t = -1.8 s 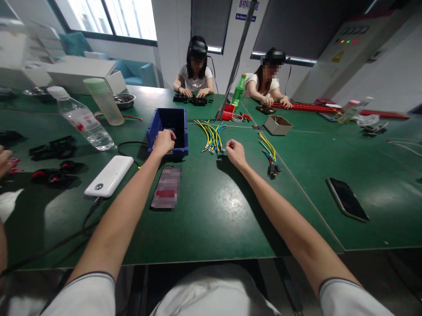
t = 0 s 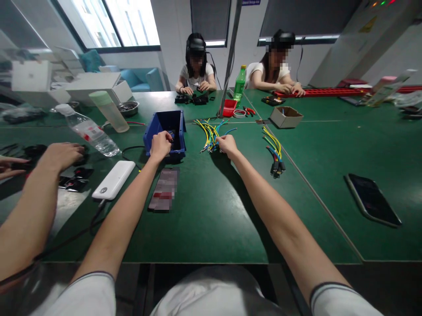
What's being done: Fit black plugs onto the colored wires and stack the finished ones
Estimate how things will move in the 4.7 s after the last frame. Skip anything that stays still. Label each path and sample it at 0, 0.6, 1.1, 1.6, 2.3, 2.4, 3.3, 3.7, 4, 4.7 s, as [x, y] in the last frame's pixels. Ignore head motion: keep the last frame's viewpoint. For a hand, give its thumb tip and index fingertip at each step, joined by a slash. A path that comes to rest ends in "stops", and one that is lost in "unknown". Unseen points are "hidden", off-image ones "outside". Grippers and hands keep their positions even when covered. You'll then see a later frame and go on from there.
yellow wire with ring terminal: [213, 129] [210, 133] [229, 150] [235, 151] [236, 154] [235, 153] [238, 153] [240, 151] [247, 147] [239, 154]
black plug sleeve: hidden hidden hidden [168, 138] [210, 182] [215, 190] [210, 191] [213, 191] stops
left hand: [167, 143]/[172, 140] [166, 144]/[172, 140] [162, 142]/[169, 139] [162, 145]/[169, 143] [201, 188]/[209, 189] [205, 196]/[213, 197] [213, 194]/[214, 191] [214, 195]/[215, 193] stops
right hand: [217, 138]/[216, 144] [216, 145]/[219, 149] [231, 160]/[233, 164] [233, 163]/[234, 165] [230, 167]/[233, 169] [228, 169]/[232, 170] [233, 167]/[234, 171] [237, 165]/[237, 174] [240, 163]/[241, 171] [234, 167]/[236, 173]

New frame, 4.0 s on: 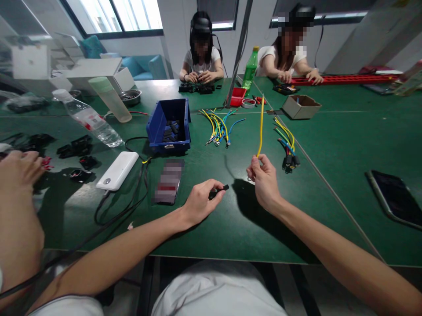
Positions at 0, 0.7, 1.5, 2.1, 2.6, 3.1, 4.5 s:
yellow wire with ring terminal: [261, 138] [251, 146] [251, 149] [256, 150] [256, 155] [256, 158] [254, 162]
left hand: [223, 192]/[225, 189] [223, 192]/[224, 190] [220, 189]/[220, 189] [220, 188]/[218, 189] [219, 187]/[217, 189] [216, 187]/[217, 188] [218, 186]/[220, 180]
right hand: [253, 156]/[253, 165] [245, 160]/[247, 167] [236, 169]/[238, 169] [234, 172]/[238, 172] [230, 176]/[239, 172] [232, 171]/[237, 173] [230, 175]/[237, 172]

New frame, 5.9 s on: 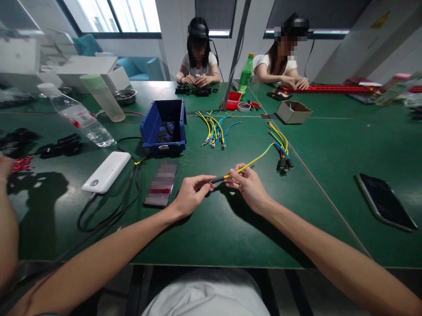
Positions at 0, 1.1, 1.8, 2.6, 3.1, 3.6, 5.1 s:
yellow wire with ring terminal: [251, 162] [249, 156] [255, 138] [274, 125] [304, 113] [304, 119] [282, 136]
black plug sleeve: [218, 179] [222, 183] [234, 174] [254, 162] [278, 153] [287, 156] hidden
left hand: [213, 185]/[217, 179] [216, 189]/[222, 182] [175, 135]/[178, 132] [176, 136]/[175, 129] [178, 139]/[177, 136] unknown
right hand: [230, 171]/[235, 172] [231, 170]/[236, 158] [241, 160]/[245, 141] [258, 148]/[262, 130] [282, 138]/[289, 123] [289, 140]/[296, 127] [291, 152]/[289, 148]

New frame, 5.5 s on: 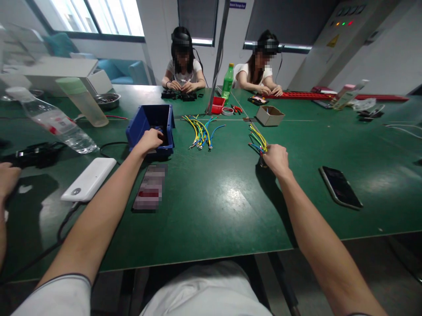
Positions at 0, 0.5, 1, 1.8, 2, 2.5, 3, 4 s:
blue wire with ring terminal: [214, 132] [214, 132] [214, 132] [214, 132] [214, 132] [213, 132] [211, 131] [230, 139]
right hand: [265, 152]/[266, 150] [259, 150]/[266, 148] [257, 153]/[261, 149] [225, 155]/[225, 155] [216, 151]/[219, 153] [203, 144]/[213, 145] [219, 146]/[220, 148] [234, 158]/[229, 164]

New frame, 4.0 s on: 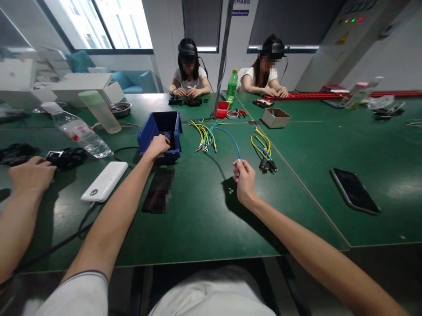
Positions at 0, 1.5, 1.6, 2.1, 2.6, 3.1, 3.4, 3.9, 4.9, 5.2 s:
blue wire with ring terminal: [235, 142] [247, 143] [245, 141] [241, 143] [244, 143] [250, 144] [263, 151] [275, 164] [281, 184] [280, 183]
left hand: [167, 148]/[170, 146] [203, 186]/[206, 184] [203, 190]/[208, 190] [206, 193]/[207, 192] [207, 193]/[207, 191] [208, 193]/[205, 190] [206, 190]/[204, 187] stops
right hand: [238, 160]/[234, 166] [232, 162]/[231, 169] [230, 163]/[228, 170] [221, 169]/[221, 175] [223, 169]/[221, 176] [222, 169]/[222, 176] [222, 170]/[223, 173] [220, 175]/[221, 179] [217, 179]/[217, 184] [216, 179]/[216, 184]

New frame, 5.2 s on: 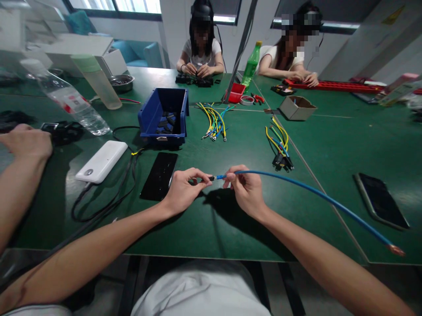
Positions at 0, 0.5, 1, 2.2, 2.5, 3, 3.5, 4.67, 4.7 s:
blue wire with ring terminal: [310, 189] [306, 173] [300, 167] [278, 157] [252, 142] [242, 143] [246, 144] [247, 140] [247, 140]
black plug sleeve: [210, 178] [210, 179] [210, 179] [211, 182] [213, 182] [217, 181] [218, 178] stops
left hand: [211, 183]/[210, 184] [208, 183]/[211, 186] [208, 184]/[211, 186] [213, 184]/[213, 181] [213, 186]/[215, 182] [211, 190]/[221, 177] stops

